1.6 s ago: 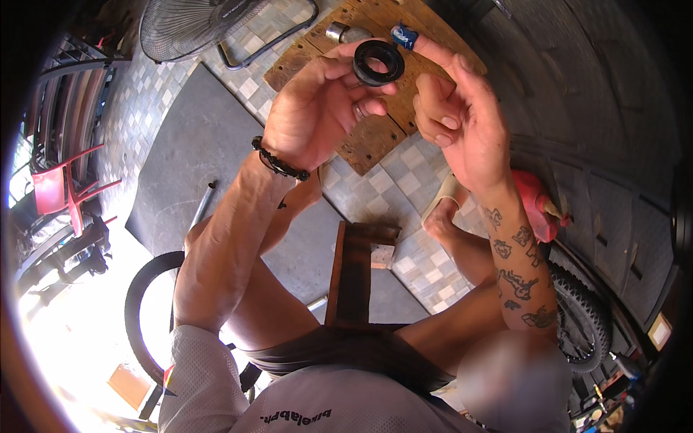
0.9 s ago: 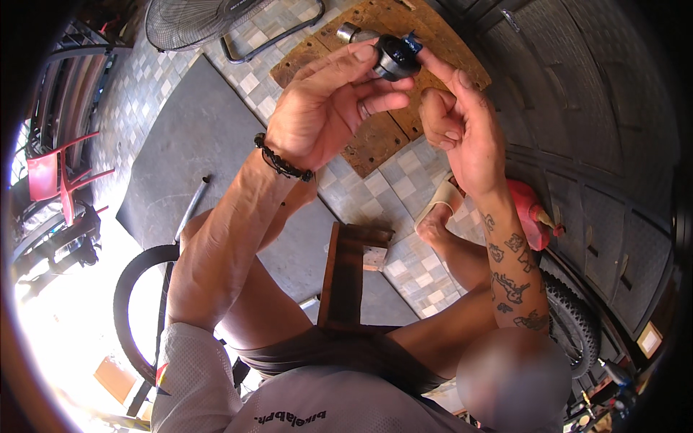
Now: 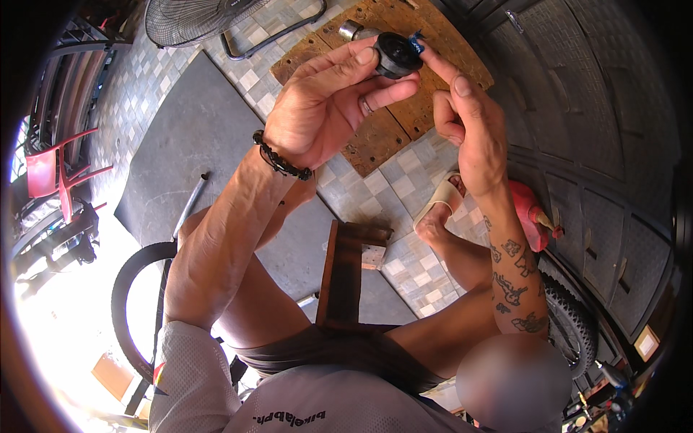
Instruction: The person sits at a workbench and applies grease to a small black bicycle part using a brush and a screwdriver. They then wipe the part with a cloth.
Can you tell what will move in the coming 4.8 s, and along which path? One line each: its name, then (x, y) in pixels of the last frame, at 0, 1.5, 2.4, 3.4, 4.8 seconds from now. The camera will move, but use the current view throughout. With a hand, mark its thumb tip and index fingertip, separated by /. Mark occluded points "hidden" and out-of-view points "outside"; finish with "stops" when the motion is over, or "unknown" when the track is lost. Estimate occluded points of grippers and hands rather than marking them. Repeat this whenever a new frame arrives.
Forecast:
black ring-shaped bearing cup: (397, 55) (403, 63) (404, 65) (408, 64) (414, 76)
left hand: (361, 55)/(387, 40) (367, 60)/(394, 53) (368, 60)/(397, 54) (373, 63)/(399, 46) (375, 65)/(405, 62)
right hand: (460, 77)/(417, 49) (457, 85)/(427, 56) (450, 93)/(434, 72) (495, 73)/(447, 82) (457, 104)/(445, 78)

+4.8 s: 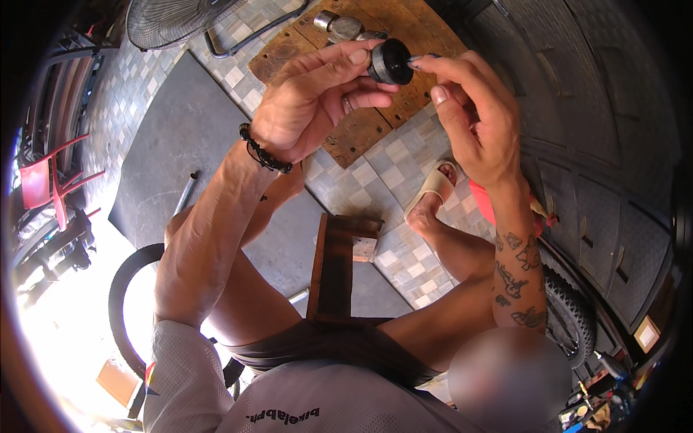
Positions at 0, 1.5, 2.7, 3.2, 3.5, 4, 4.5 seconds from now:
black ring-shaped bearing cup: (390, 62) (368, 45) (389, 44) (399, 47) (396, 49) (392, 51) (386, 54)
left hand: (347, 53)/(381, 48) (330, 46)/(366, 32) (353, 33)/(381, 25) (357, 37)/(385, 27) (353, 37)/(384, 29) (354, 35)/(389, 40) (354, 37)/(384, 47)
right hand: (435, 87)/(420, 61) (413, 97)/(392, 57) (509, 55)/(438, 15) (487, 54)/(408, 28) (485, 51)/(407, 34) (479, 58)/(407, 40) (471, 67)/(410, 47)

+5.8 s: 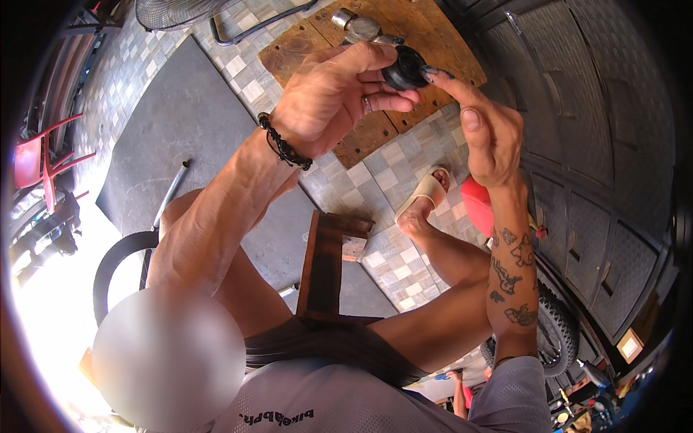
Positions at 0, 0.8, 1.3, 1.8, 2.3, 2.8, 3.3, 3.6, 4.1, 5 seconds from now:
black ring-shaped bearing cup: (406, 68) (421, 66) (412, 60) (410, 72) (404, 69) (393, 63) (390, 52) (400, 62) (399, 71) (391, 91)
left hand: (380, 45)/(407, 59) (400, 66)/(418, 38) (376, 44)/(412, 39) (376, 49)/(412, 55) (369, 47)/(405, 49) (363, 47)/(393, 47) (368, 42)/(396, 27) (393, 92)/(405, 40) (407, 97)/(411, 52) (283, 48)/(287, 30)
right hand: (461, 105)/(434, 72) (506, 81)/(449, 101) (500, 77)/(472, 44) (453, 97)/(431, 67) (446, 97)/(425, 63) (438, 104)/(421, 71) (426, 101)/(469, 51) (416, 101)/(455, 43) (444, 86)/(447, 48) (586, 415)/(585, 411)

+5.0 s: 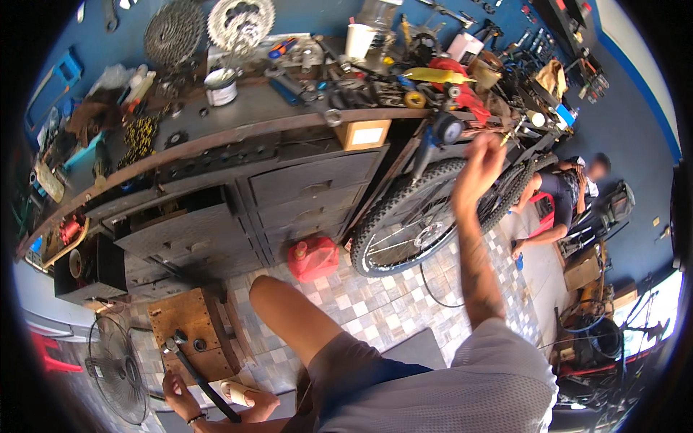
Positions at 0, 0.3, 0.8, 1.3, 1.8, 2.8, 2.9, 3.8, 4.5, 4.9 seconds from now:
black ring-shaped bearing cup: (199, 345) (199, 345) (199, 345) (199, 345) (199, 345) (199, 345) (199, 345) (199, 345) (202, 338) (190, 384)
black grease syringe with tan plunger: hidden hidden hidden hidden hidden hidden hidden hidden (117, 428) outside
left hand: (176, 377)/(168, 371) (147, 374)/(141, 367) (179, 407)/(173, 401) (202, 388)/(190, 382) (206, 389)/(192, 385) (254, 425)/(241, 423) (252, 426)/(240, 423) (114, 179)/(93, 151) unknown
right hand: (479, 139)/(477, 142) (466, 104)/(472, 106) (465, 90)/(464, 85) (476, 102)/(482, 98) (477, 92)/(479, 82) (104, 101)/(100, 92) (103, 100)/(99, 89) (106, 94)/(114, 61) (206, 344)/(194, 325) (204, 389)/(177, 371)

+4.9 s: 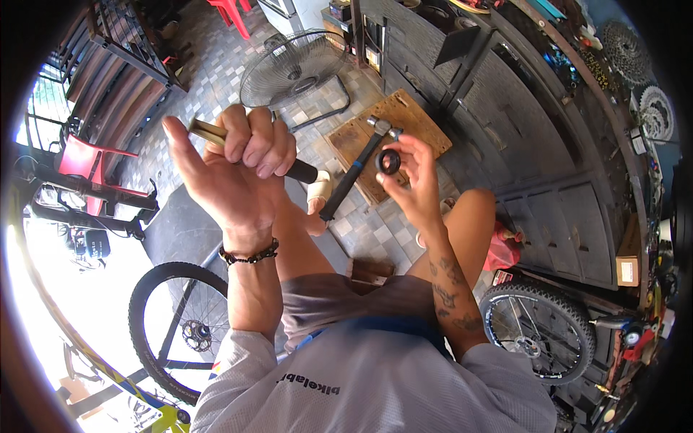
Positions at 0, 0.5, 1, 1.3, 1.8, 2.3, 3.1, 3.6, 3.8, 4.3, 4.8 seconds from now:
black ring-shaped bearing cup: (389, 161) (404, 185) (407, 180) (406, 178) (389, 193) (388, 198) (386, 197) stops
black grease syringe with tan plunger: (256, 153) (244, 161) (223, 154) (245, 153) (230, 188) (253, 197) stops
left hand: (166, 123)/(230, 161) (95, 122)/(191, 185) (112, 140)/(161, 70) (180, 117)/(248, 110) (103, 159)/(177, 201) (125, 173)/(212, 204) (139, 169)/(223, 204) (142, 165)/(223, 204) (147, 164)/(223, 202) (144, 170)/(224, 208) (136, 176)/(217, 209)
right hand: (382, 178)/(394, 143) (424, 209)/(405, 148) (423, 203)/(410, 151) (416, 200)/(413, 151) (394, 213)/(403, 164) (402, 219)/(405, 168) (399, 221)/(405, 166) (398, 221)/(406, 167) (397, 221)/(405, 166) (388, 227)/(406, 171) (387, 226)/(409, 170)

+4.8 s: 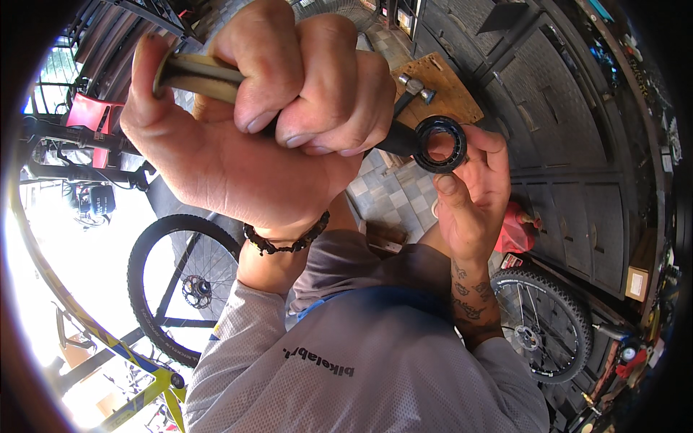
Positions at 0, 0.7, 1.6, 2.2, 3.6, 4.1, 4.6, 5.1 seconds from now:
black ring-shaped bearing cup: (440, 144) (439, 145) (436, 149) (436, 152) (438, 167) (442, 169) (441, 170) (452, 128)
black grease syringe with tan plunger: (299, 106) (297, 109) (290, 118) (290, 126) (299, 151) (299, 158) (307, 150) (367, 108)
left hand: (127, 68)/(239, 124) (135, 66)/(236, 131) (132, 79)/(229, 147) (126, 90)/(232, 153) (124, 104)/(250, 179) (121, 110)/(256, 187) (140, 83)/(259, 179) (360, 55)/(370, 72)
right hand: (432, 183)/(462, 125) (426, 184)/(468, 130) (410, 181)/(465, 130) (406, 178)/(470, 141) (407, 177)/(474, 171) (407, 178)/(473, 176) (401, 181)/(469, 173) (436, 143)/(456, 121)

